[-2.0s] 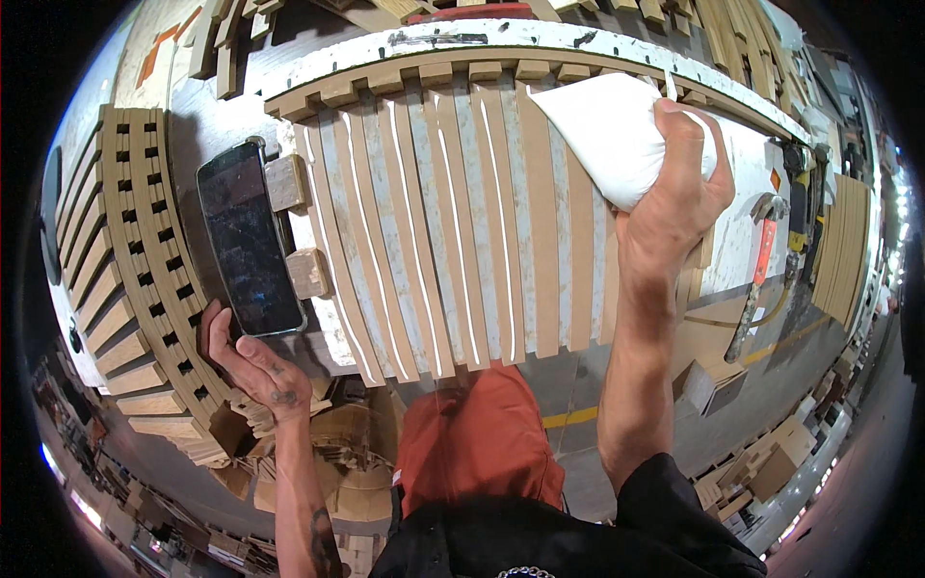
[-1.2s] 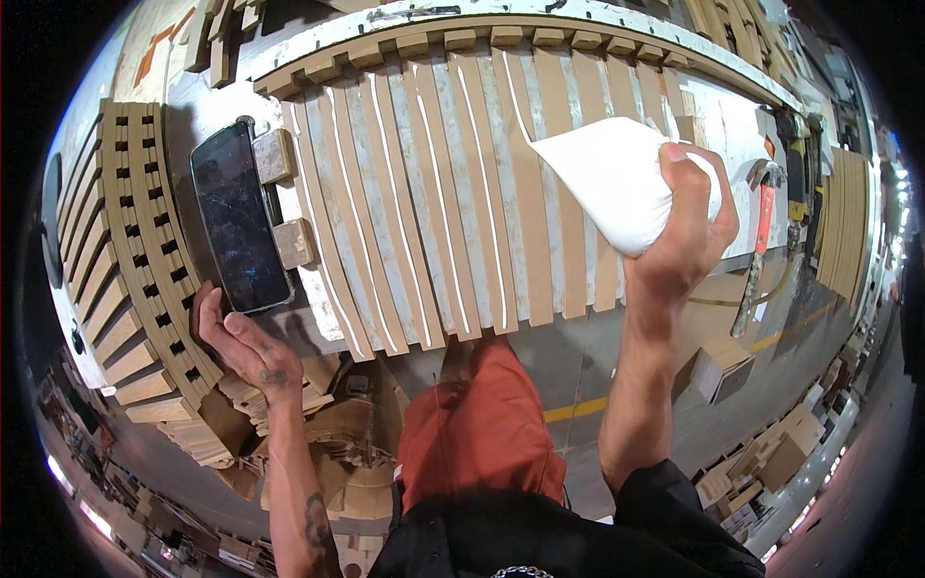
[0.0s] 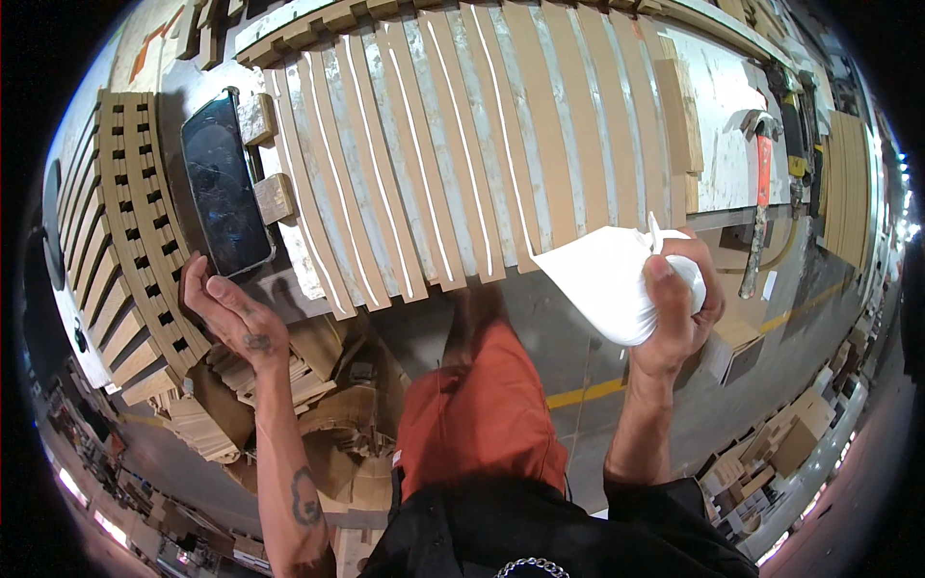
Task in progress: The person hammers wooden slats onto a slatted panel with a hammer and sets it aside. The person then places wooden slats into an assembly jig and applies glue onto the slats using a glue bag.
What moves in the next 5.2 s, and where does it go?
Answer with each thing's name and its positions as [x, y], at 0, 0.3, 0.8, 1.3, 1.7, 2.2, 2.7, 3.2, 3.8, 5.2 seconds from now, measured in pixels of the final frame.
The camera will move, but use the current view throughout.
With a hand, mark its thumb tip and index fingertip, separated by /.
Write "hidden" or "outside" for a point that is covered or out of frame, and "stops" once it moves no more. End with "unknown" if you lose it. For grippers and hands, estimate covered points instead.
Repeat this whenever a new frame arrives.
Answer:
white glue bag: [619, 280] [612, 285] [681, 163] [603, 34] [604, 34] [616, 64] [636, 124] [646, 204] [642, 281] [640, 61]
right hand: [656, 259]/[654, 264] [645, 265]/[646, 273] [723, 143]/[709, 112] outside/[630, 9] [626, 3]/[631, 10] [648, 33]/[643, 42] [672, 93]/[663, 98] [686, 181]/[674, 176] [670, 264]/[667, 257] [677, 29]/[665, 39]

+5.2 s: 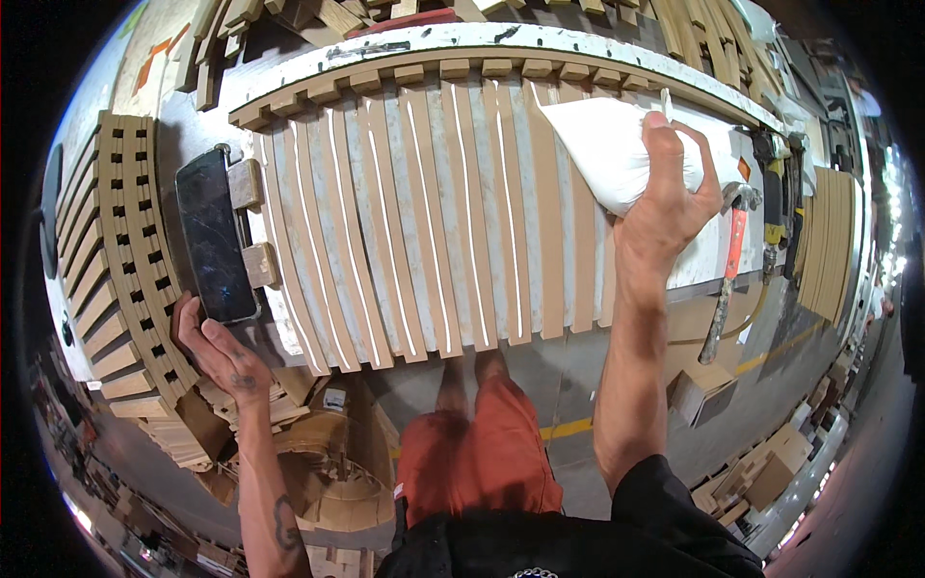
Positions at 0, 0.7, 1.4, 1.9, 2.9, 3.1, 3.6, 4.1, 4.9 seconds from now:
white glue bag: [616, 150] [624, 268] [616, 355] [663, 263] [651, 218] [647, 269] [639, 347] [675, 232] [673, 170]
right hand: [659, 119]/[647, 124] [666, 248]/[658, 246] [647, 343]/[645, 342] [711, 250]/[701, 244] [691, 192]/[679, 195] [685, 249]/[679, 250] [669, 334]/[666, 333] [723, 220]/[708, 210] [717, 148]/[701, 149]

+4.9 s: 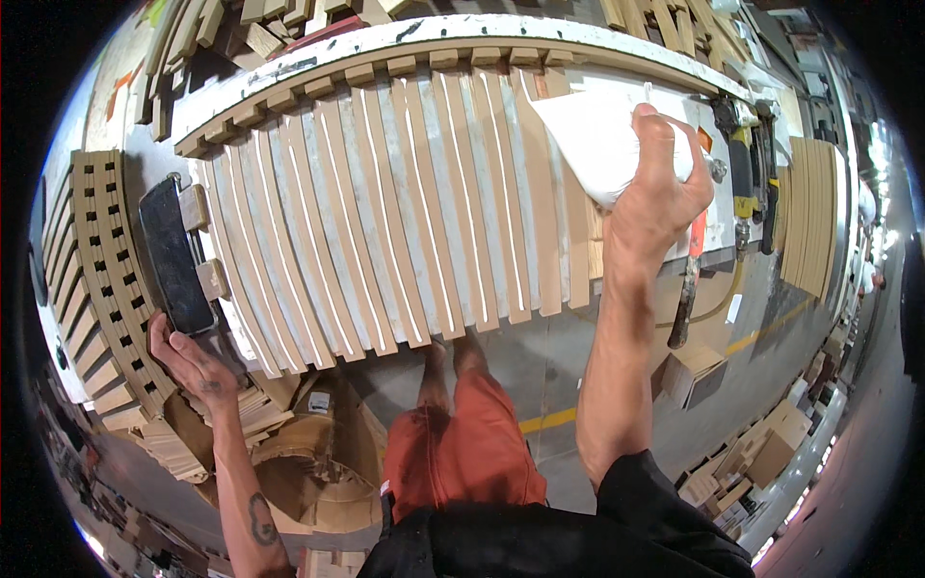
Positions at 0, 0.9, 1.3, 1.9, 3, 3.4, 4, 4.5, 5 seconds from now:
white glue bag: [604, 142] [608, 332] [641, 300] [621, 110] [637, 317] [639, 333] [629, 121] [628, 135] [637, 152]
right hand: [650, 111]/[637, 116] [647, 317]/[637, 315] [696, 288]/[678, 281] [664, 83]/[651, 94] [674, 300]/[666, 297] [677, 319]/[669, 313] [675, 98]/[657, 101] [675, 108]/[659, 112] [688, 123]/[669, 122]

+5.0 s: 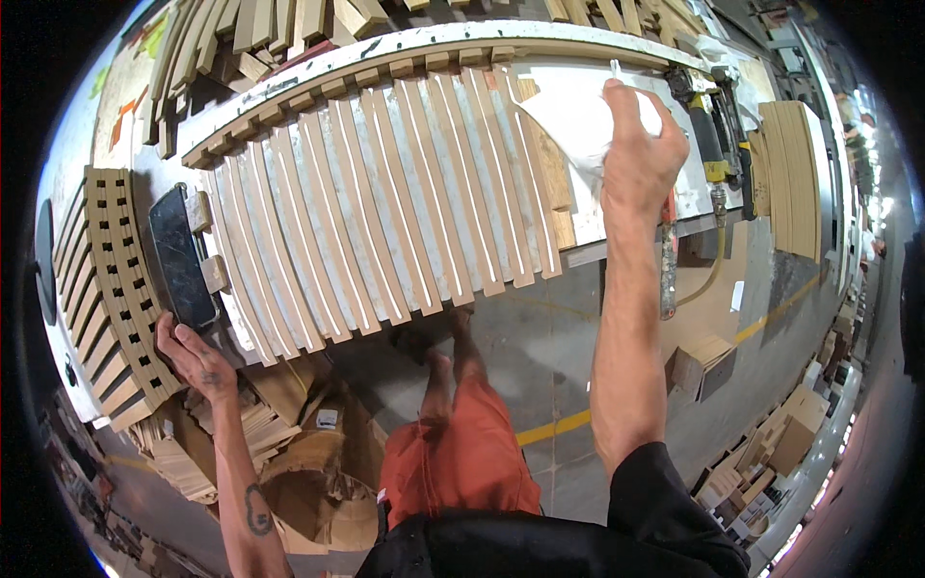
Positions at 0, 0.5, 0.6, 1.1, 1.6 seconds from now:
white glue bag: [584, 124] [726, 175] [708, 193] [397, 111] [132, 103]
left hand: [180, 328]/[166, 316] [188, 328]/[174, 316] [188, 332]/[174, 319] [210, 318]/[190, 308] [222, 317]/[204, 303]
right hand: [624, 88]/[611, 93] [752, 170]/[710, 123] [746, 194]/[701, 139] [502, 27]/[400, 63] outside/[140, 62]

